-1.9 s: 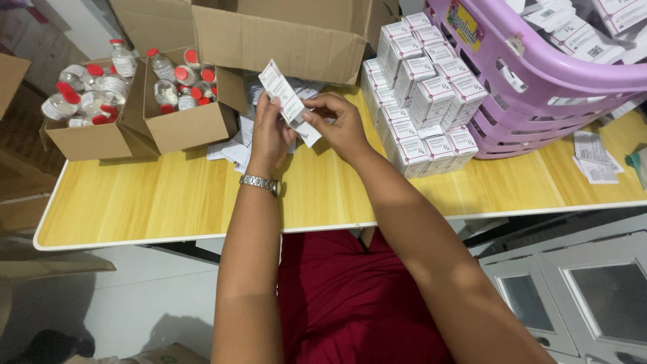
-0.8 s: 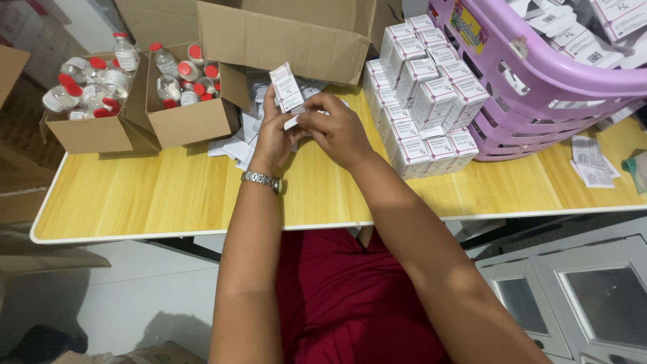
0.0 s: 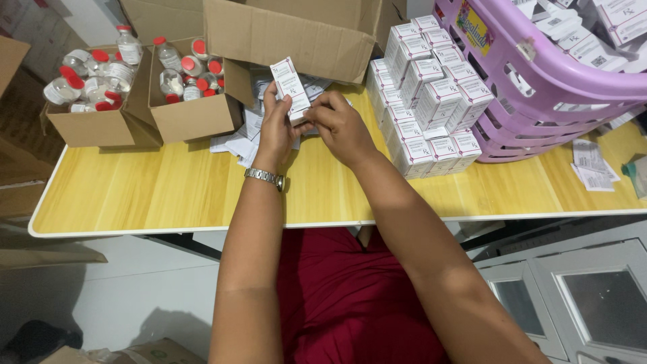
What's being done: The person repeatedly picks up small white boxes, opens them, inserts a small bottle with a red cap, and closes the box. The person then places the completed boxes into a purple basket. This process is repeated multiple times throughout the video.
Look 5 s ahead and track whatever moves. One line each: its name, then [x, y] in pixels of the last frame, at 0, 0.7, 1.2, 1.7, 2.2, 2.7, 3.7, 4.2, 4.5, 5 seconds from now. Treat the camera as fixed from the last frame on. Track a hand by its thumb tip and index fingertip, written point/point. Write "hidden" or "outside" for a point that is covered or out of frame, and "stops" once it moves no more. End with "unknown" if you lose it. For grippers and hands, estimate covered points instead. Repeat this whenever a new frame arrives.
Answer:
small white medicine carton: [291, 91] [297, 90] [321, 122] [323, 128] [316, 128] [316, 126] [322, 116] [323, 124] [319, 116] [321, 110]
left hand: [285, 98]/[281, 78] [300, 105]/[288, 79] [329, 146]/[317, 107] [331, 145]/[312, 124] [325, 142]/[313, 120] [324, 146]/[313, 100] [328, 144]/[307, 105] [328, 155]/[308, 109] [318, 135]/[293, 87] [148, 60]/[138, 42]
right hand: [314, 121]/[306, 115] [308, 120]/[302, 107] [331, 104]/[332, 90] [328, 107]/[331, 103] [336, 121]/[328, 114] [316, 118]/[322, 107] [316, 127]/[332, 89] [319, 131]/[332, 103] [317, 138]/[331, 84] [307, 123]/[311, 95]

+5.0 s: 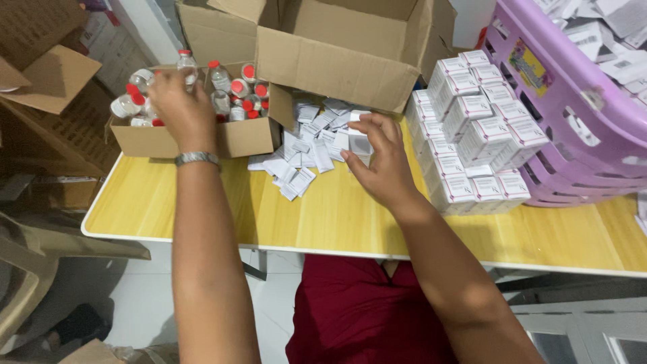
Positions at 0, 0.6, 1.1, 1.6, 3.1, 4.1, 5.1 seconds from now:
small white medicine carton: [359, 142] [359, 142] [358, 143] [356, 158] [356, 156] [353, 159] [357, 138]
clear bottle with red cap: [187, 67] [248, 74] [300, 80] [353, 140] [356, 154] [353, 153] [357, 141]
folded white paper leaflet: hidden hidden hidden hidden [309, 123] [378, 116] [361, 124]
left hand: [198, 86]/[191, 70] [189, 74]/[177, 60] [293, 90]/[286, 64] [344, 145]/[356, 122] [313, 129]/[313, 111] [358, 173]/[346, 111] [350, 152]/[352, 114]
right hand: [343, 153]/[350, 126] [356, 146]/[359, 132] [361, 146]/[369, 121] [366, 151]/[361, 125] [348, 166]/[368, 107] [380, 123]/[384, 95] [369, 139]/[357, 134]

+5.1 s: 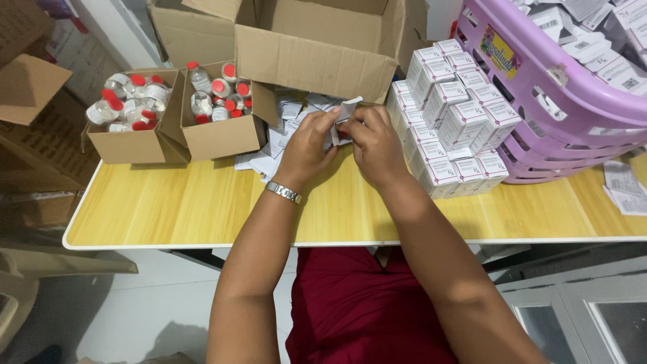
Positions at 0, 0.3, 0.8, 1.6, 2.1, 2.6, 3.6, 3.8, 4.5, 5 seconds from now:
small white medicine carton: [342, 131] [340, 130] [341, 132] [343, 135] [343, 138] [346, 144] [342, 146] stops
left hand: [336, 146]/[336, 108] [337, 144]/[326, 104] [340, 147]/[339, 107] [348, 150]/[332, 99] [350, 154]/[341, 105] [353, 150]/[329, 124] [341, 154]/[338, 135] [340, 151]/[339, 134] [335, 152]/[334, 130] [336, 153]/[333, 135]
right hand: [353, 132]/[341, 127] [353, 128]/[357, 111] [352, 131]/[346, 127] [352, 130]/[347, 124] [353, 132]/[347, 130] [355, 131]/[351, 127] [343, 133]/[342, 123] [344, 133]/[345, 124] [341, 141]/[339, 137] [342, 143]/[338, 141]

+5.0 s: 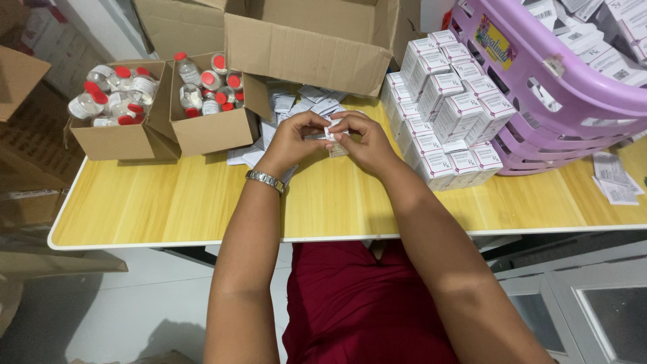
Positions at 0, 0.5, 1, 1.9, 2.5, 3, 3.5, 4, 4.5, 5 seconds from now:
small white medicine carton: [337, 141] [339, 140] [338, 134] [334, 116] [516, 150] [515, 144] [514, 149] [473, 161] [392, 133] [379, 128]
left hand: [331, 146]/[328, 128] [330, 138]/[328, 133] [337, 149]/[329, 127] [328, 124]/[314, 97] [510, 168]/[518, 144] [502, 165]/[515, 136] [472, 148]/[481, 122] [465, 188]/[473, 136] [381, 163]/[377, 157] [368, 150]/[365, 149]
right hand: [337, 137]/[333, 134] [348, 134]/[341, 121] [336, 149]/[338, 132] [352, 135]/[351, 114] [513, 176]/[515, 176] [504, 169]/[505, 175] [495, 165]/[544, 154] [501, 166]/[500, 145] [410, 128]/[402, 100] [396, 128]/[390, 106]

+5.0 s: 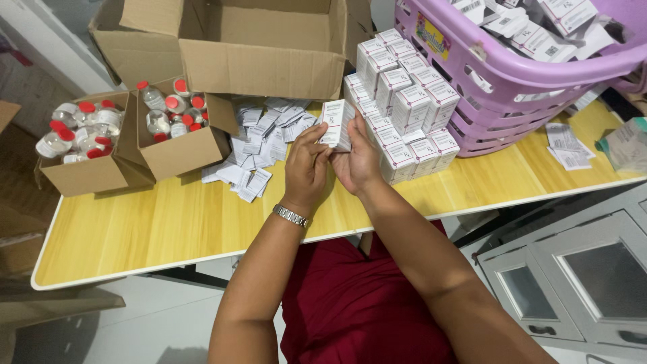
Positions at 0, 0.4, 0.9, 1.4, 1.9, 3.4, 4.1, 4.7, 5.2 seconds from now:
small white medicine carton: [337, 125] [336, 127] [333, 128] [313, 122] [297, 143] [300, 165] [306, 137] [294, 133] [306, 136]
left hand: [327, 148]/[324, 147] [327, 150]/[316, 150] [322, 143]/[312, 134] [306, 138]/[285, 117] [284, 126]/[282, 111] [297, 142]/[300, 133] [249, 130]/[292, 124] [274, 127]/[280, 123] [325, 149]/[295, 122]
right hand: [354, 123]/[345, 103] [352, 121]/[341, 103] [349, 124]/[343, 110] [330, 137]/[344, 110] [297, 169]/[313, 142] [305, 161]/[314, 136] [309, 145]/[333, 119] [309, 151]/[315, 131] [328, 131]/[319, 125]

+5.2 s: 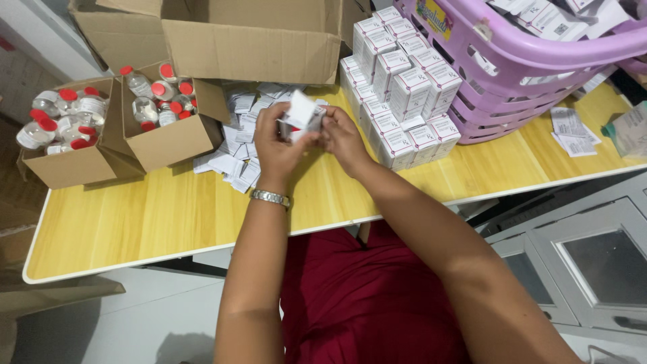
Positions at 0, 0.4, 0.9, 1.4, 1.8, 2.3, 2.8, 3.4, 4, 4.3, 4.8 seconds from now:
small white medicine carton: [301, 120] [327, 134] [306, 125] [312, 131] [312, 131] [311, 134] [308, 128] [308, 129] [309, 126] stops
clear bottle with red cap: [295, 128] [327, 139] [307, 128] [317, 133] [315, 133] [317, 135] [310, 129] stops
left hand: [321, 133]/[289, 104] [344, 156]/[320, 120] [322, 141]/[291, 113] [331, 148]/[301, 120] [328, 145]/[300, 115] [324, 141]/[304, 113] [325, 139]/[295, 105] [323, 144]/[293, 101] [328, 148]/[295, 98] stops
right hand: [325, 114]/[315, 108] [331, 117]/[315, 117] [324, 125]/[326, 102] [322, 125]/[318, 116] [327, 118]/[325, 111] [324, 127]/[308, 117] [334, 121]/[325, 113] [330, 129]/[315, 117] [323, 122]/[311, 108] [321, 118]/[319, 105] [335, 110]/[333, 99]

